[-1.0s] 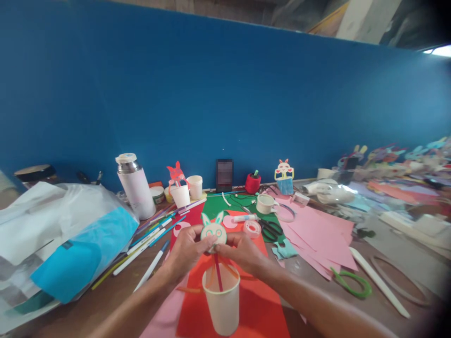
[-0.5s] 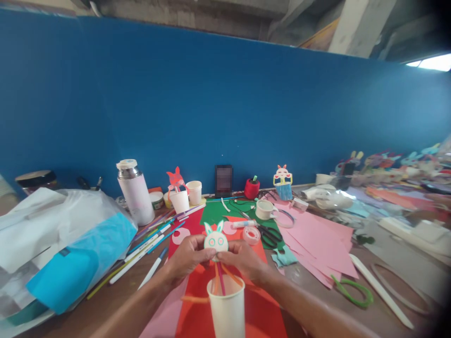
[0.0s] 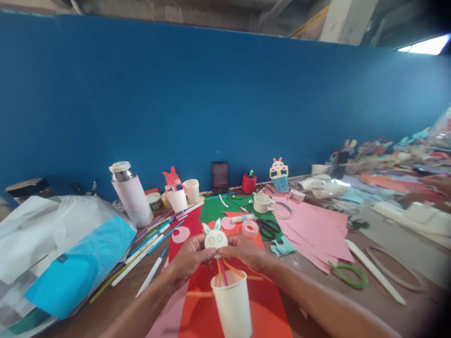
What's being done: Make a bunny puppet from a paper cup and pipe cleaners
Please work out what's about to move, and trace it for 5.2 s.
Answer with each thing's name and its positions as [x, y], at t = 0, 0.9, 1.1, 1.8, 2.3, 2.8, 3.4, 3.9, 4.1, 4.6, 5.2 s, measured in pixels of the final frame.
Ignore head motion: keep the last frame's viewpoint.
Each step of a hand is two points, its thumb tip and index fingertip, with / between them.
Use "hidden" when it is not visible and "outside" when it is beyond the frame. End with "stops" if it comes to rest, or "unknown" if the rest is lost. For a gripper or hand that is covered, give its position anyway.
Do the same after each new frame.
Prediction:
paper cup bunny puppet: [228, 284] [227, 286] [228, 286] [229, 286] [230, 286] [229, 274] [228, 276] [227, 277] stops
left hand: [219, 249]/[221, 245] [217, 243]/[220, 244] [218, 243]/[221, 244] [217, 245]/[218, 247] [216, 244]/[216, 248] [206, 238]/[208, 249] [215, 250]/[217, 264] [218, 250]/[218, 263] [220, 249]/[218, 263] stops
right hand: [220, 252]/[217, 256] [220, 243]/[226, 254] [220, 244]/[225, 254] [219, 246]/[220, 255] [218, 254]/[212, 255] [221, 243]/[220, 249] [219, 247]/[216, 251] [219, 249]/[216, 252] [219, 248]/[216, 252] [219, 248]/[213, 249] [219, 247]/[213, 248]

